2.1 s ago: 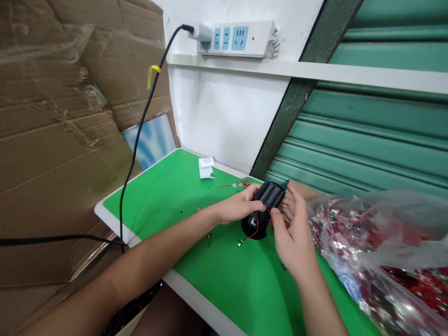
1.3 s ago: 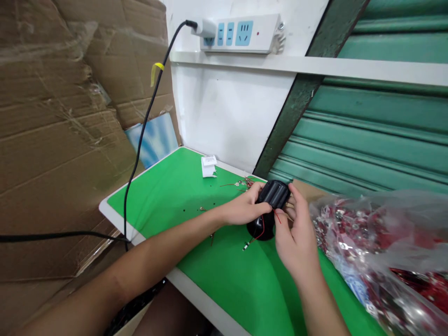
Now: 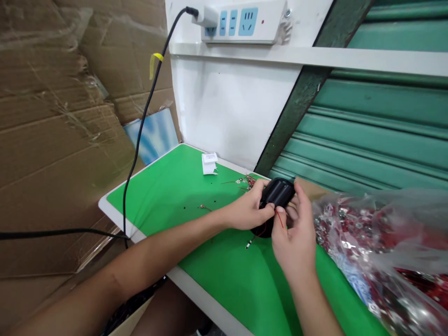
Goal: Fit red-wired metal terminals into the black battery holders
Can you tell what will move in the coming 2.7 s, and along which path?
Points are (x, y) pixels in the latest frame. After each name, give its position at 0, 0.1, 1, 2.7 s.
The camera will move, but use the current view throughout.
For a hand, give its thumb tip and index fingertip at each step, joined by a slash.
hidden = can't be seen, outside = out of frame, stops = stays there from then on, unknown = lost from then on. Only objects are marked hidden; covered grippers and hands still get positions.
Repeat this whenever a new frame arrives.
left hand: (278, 209)/(277, 191) (276, 208)/(276, 191) (288, 207)/(282, 180) outside/(211, 329)
right hand: (277, 204)/(292, 182) (277, 204)/(291, 182) (315, 198)/(302, 187) (270, 206)/(266, 193)

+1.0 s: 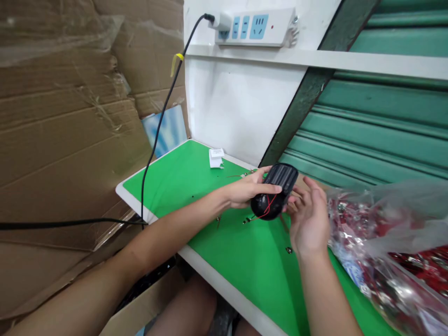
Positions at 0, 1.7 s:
left hand: (291, 191)/(286, 172) (213, 289)/(221, 286)
right hand: (316, 184)/(305, 179) (274, 194)/(271, 183)

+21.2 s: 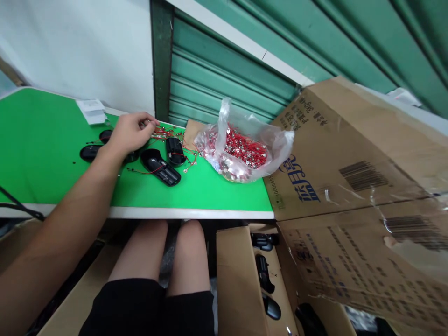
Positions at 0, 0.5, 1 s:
left hand: (153, 123)/(155, 124) (150, 120)/(156, 122) (177, 137)/(183, 139)

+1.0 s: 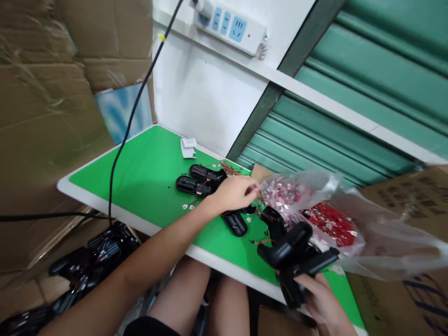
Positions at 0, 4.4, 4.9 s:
black battery holder: (315, 264) (281, 248) (283, 247)
black battery holder: (291, 283) (254, 266) (254, 266)
black battery holder: (287, 245) (266, 210) (266, 210)
right hand: (280, 265)/(281, 263) (270, 247)/(279, 233) (283, 260)/(296, 246)

